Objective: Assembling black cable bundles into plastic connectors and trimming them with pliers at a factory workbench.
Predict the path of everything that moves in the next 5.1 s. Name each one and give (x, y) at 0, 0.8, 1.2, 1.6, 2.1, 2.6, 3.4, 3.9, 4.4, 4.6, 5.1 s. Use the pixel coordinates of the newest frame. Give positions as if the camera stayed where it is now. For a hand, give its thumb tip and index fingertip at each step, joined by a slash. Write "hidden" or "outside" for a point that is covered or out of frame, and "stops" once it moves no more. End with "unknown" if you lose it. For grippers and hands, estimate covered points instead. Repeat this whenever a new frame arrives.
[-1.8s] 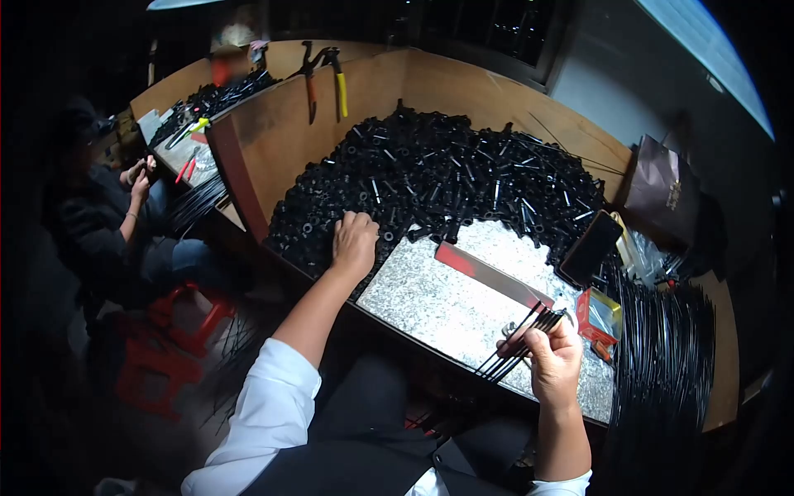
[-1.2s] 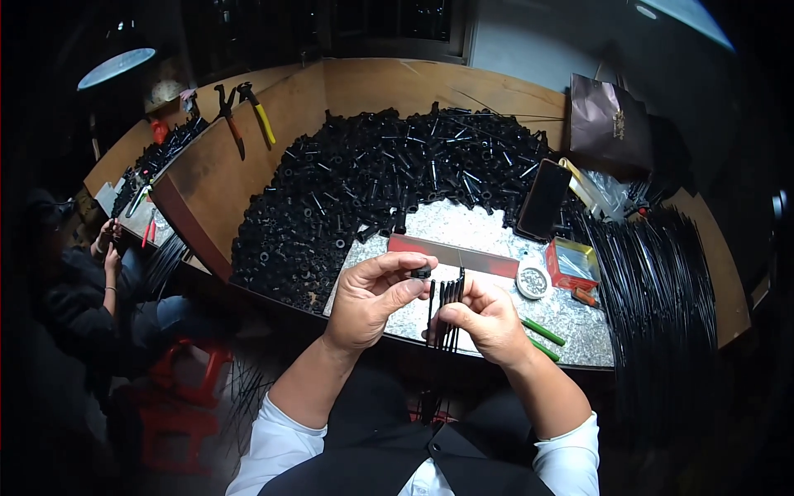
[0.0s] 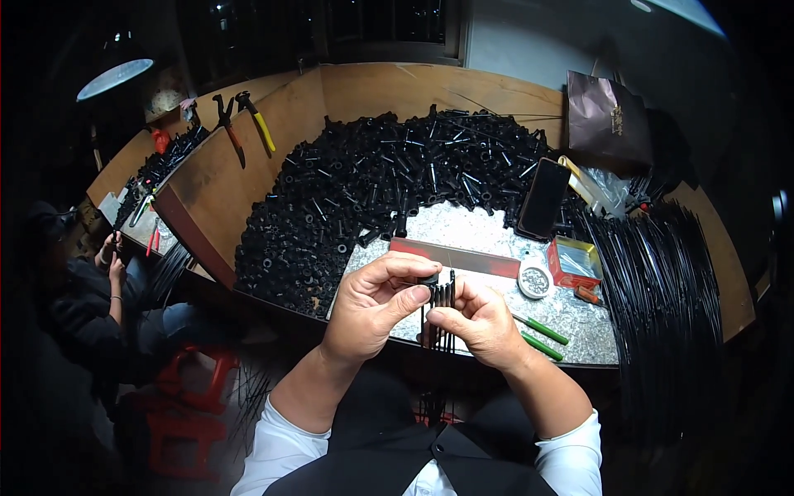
bundle of thin black rods: (438, 320) (437, 327) (441, 327) (421, 326) (422, 327) (390, 322) (372, 323) (405, 350) (407, 357) (404, 358) (399, 378)
black plastic ring connector: (428, 280) (434, 290) (440, 284) (416, 279) (411, 292) (383, 305) (370, 316) (403, 342) (404, 350) (402, 352) (398, 373)
green-handled pliers: (527, 331) (527, 331) (527, 331) (527, 331) (527, 331) (527, 331) (518, 320) (493, 330) (476, 333) (476, 344) (457, 408)
left hand: (426, 296)/(432, 271) (424, 299)/(439, 271) (428, 291)/(440, 248) (424, 301)/(421, 264) (429, 311)/(421, 284) (403, 297)/(390, 288) (392, 310)/(391, 316) (432, 345)/(413, 335) (446, 370)/(418, 327) (444, 367)/(425, 340) (421, 413)/(426, 375)
right hand: (432, 312)/(437, 309) (442, 312)/(422, 320) (439, 311)/(434, 316) (420, 318)/(438, 319) (414, 319)/(431, 318) (405, 340)/(423, 327) (509, 333)/(523, 330) (514, 344)/(529, 333) (492, 334)/(505, 322) (489, 345)/(508, 337) (477, 440)/(475, 419)

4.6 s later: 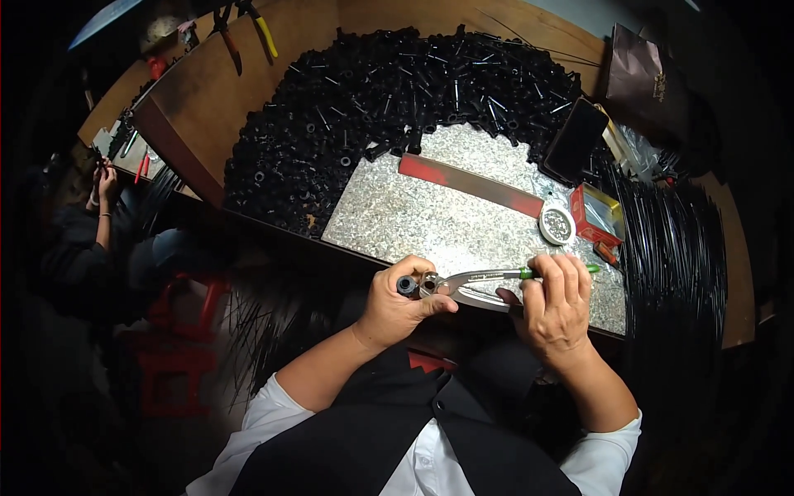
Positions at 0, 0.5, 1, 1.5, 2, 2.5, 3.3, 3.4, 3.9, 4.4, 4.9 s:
bundle of thin black rods: (409, 293) (402, 317) (401, 316) (409, 318) (410, 312) (407, 306) (400, 312) (402, 311) (398, 309) stops
black plastic ring connector: (407, 285) (401, 310) (401, 308) (408, 311) (409, 305) (406, 300) (399, 307) stops
green-handled pliers: (494, 285) (464, 357) (460, 358) (460, 334) (460, 330) (539, 263) (532, 202) (533, 202) (538, 201) (558, 205) (482, 275)
left hand: (455, 309)/(435, 274) (424, 362)/(432, 315) (416, 362)/(435, 316) (431, 367)/(444, 305) (438, 351)/(442, 301) (447, 339)/(435, 275) (444, 344)/(427, 272) (444, 344)/(428, 272) (443, 335)/(425, 273) (439, 334)/(422, 266) (427, 338)/(417, 262)
right hand: (508, 289)/(531, 283) (481, 397)/(480, 372) (483, 369)/(487, 370) (505, 358)/(484, 314) (471, 358)/(481, 334) (555, 279)/(554, 273) (554, 224)/(558, 219) (555, 224)/(558, 219) (555, 224)/(562, 218) (533, 236)/(532, 238) (416, 304)/(414, 292)

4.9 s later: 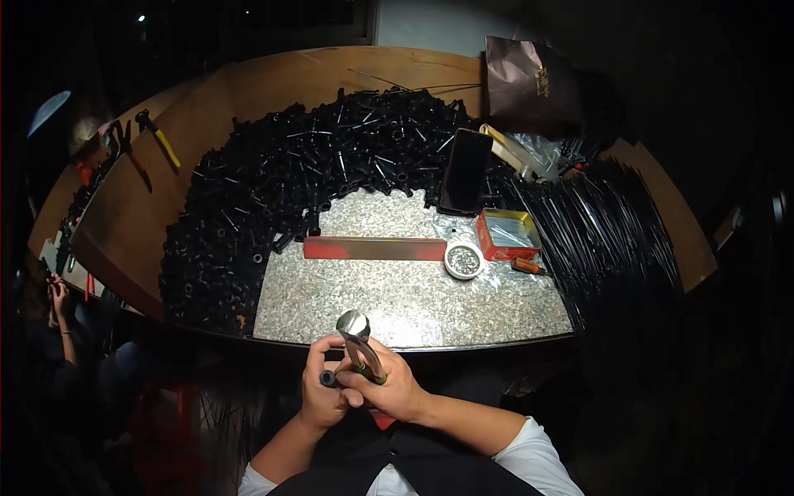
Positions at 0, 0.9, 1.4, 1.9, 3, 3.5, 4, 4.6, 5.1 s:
bundle of thin black rods: (330, 381) (325, 381) (318, 379) (311, 378) (337, 383) (338, 384) (328, 383) (330, 391) (138, 423)
black plastic ring connector: (328, 378) (321, 378) (313, 376) (305, 374) (333, 378) (335, 379) (324, 379) (325, 387) hidden
green-handled pliers: (362, 352) (352, 362) (330, 375) (411, 367) (435, 364) (435, 367) (425, 377) (415, 395) (454, 281)
left hand: (359, 405)/(337, 339) (353, 409)/(325, 336) (365, 409)/(344, 346) (337, 405)/(322, 328) (385, 395)/(347, 346) (384, 394)/(352, 351) (374, 410)/(343, 345) (368, 389)/(340, 345) unknown
right hand: (344, 376)/(339, 366) (343, 379)/(332, 365) (340, 386)/(341, 375) (415, 397)/(388, 355) (442, 371)/(404, 347) (451, 376)/(408, 348) (439, 383)/(404, 352) (440, 412)/(400, 371) (444, 322)/(434, 284)

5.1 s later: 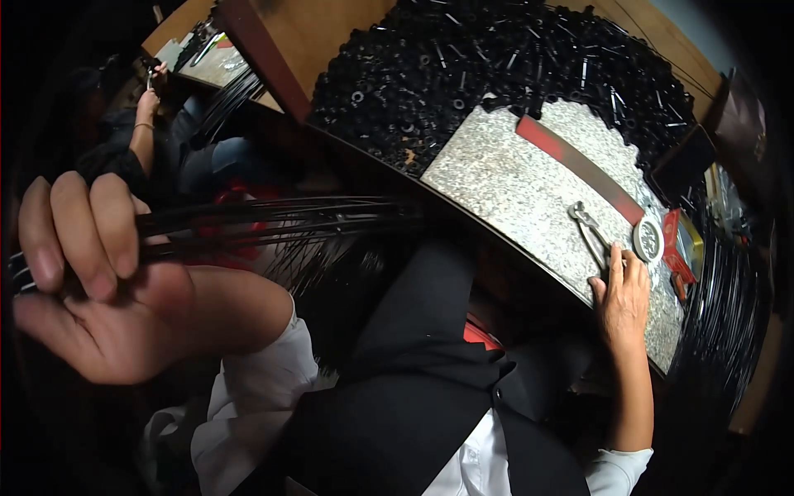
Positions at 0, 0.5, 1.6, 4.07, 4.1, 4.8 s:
green-handled pliers: (598, 246) (602, 257) (611, 264) stops
bundle of thin black rods: hidden hidden hidden (696, 166) (694, 169) (625, 151)
right hand: (598, 282)/(619, 242) (613, 305)/(632, 267) (706, 372)/(724, 358) (725, 185)/(715, 215) (721, 185)/(708, 217) (646, 190)/(647, 209)

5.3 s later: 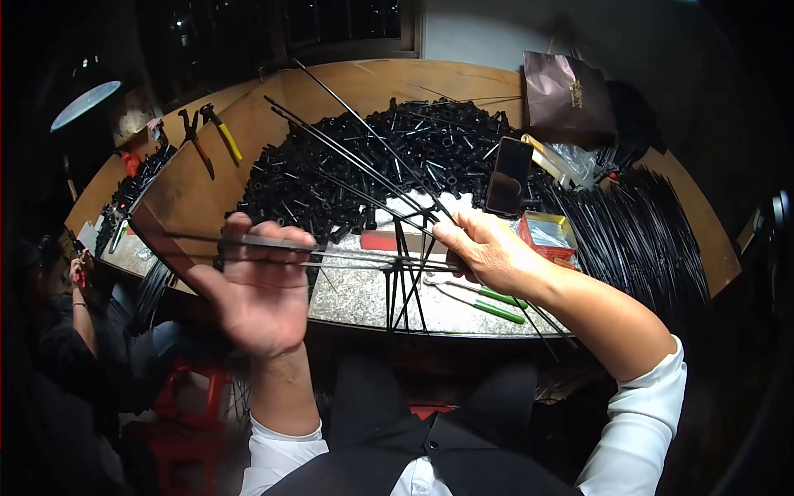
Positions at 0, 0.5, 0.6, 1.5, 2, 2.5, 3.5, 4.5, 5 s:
green-handled pliers: (481, 299) (481, 299) (481, 299) (481, 299) (481, 299) (481, 299) (511, 293) (522, 286) (522, 286)
bundle of thin black rods: (409, 229) (383, 238) (379, 240) (397, 214) (395, 309) (400, 307) (433, 292) stops
left hand: (187, 277)/(244, 213) (432, 299)/(359, 230) (419, 275)/(373, 232) (412, 202)/(421, 188) (396, 345)/(417, 301) (414, 349)/(423, 291) (446, 351)/(449, 298) (444, 350)/(446, 293) (446, 349)/(444, 292)
right hand: (432, 231)/(449, 252) (415, 269)/(423, 239) (414, 284)/(413, 247) (459, 350)/(456, 357) (428, 369)/(430, 369) (426, 366)/(428, 366) (546, 306)/(547, 290) (509, 268)/(519, 263) (451, 254)/(451, 244)

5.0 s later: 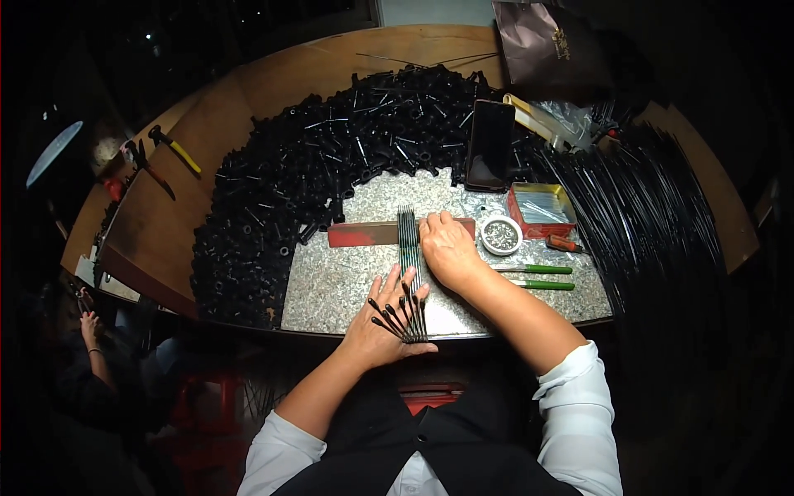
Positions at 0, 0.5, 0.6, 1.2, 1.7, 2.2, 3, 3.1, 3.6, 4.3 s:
right hand: (431, 240)/(431, 228) (437, 240)/(435, 224) (437, 240)/(437, 225) (556, 202)/(555, 201) (558, 211)/(561, 205) (483, 204)/(465, 193) (450, 217)/(438, 206) (450, 218)/(435, 205) (450, 209)/(444, 206) (445, 213)/(442, 209)

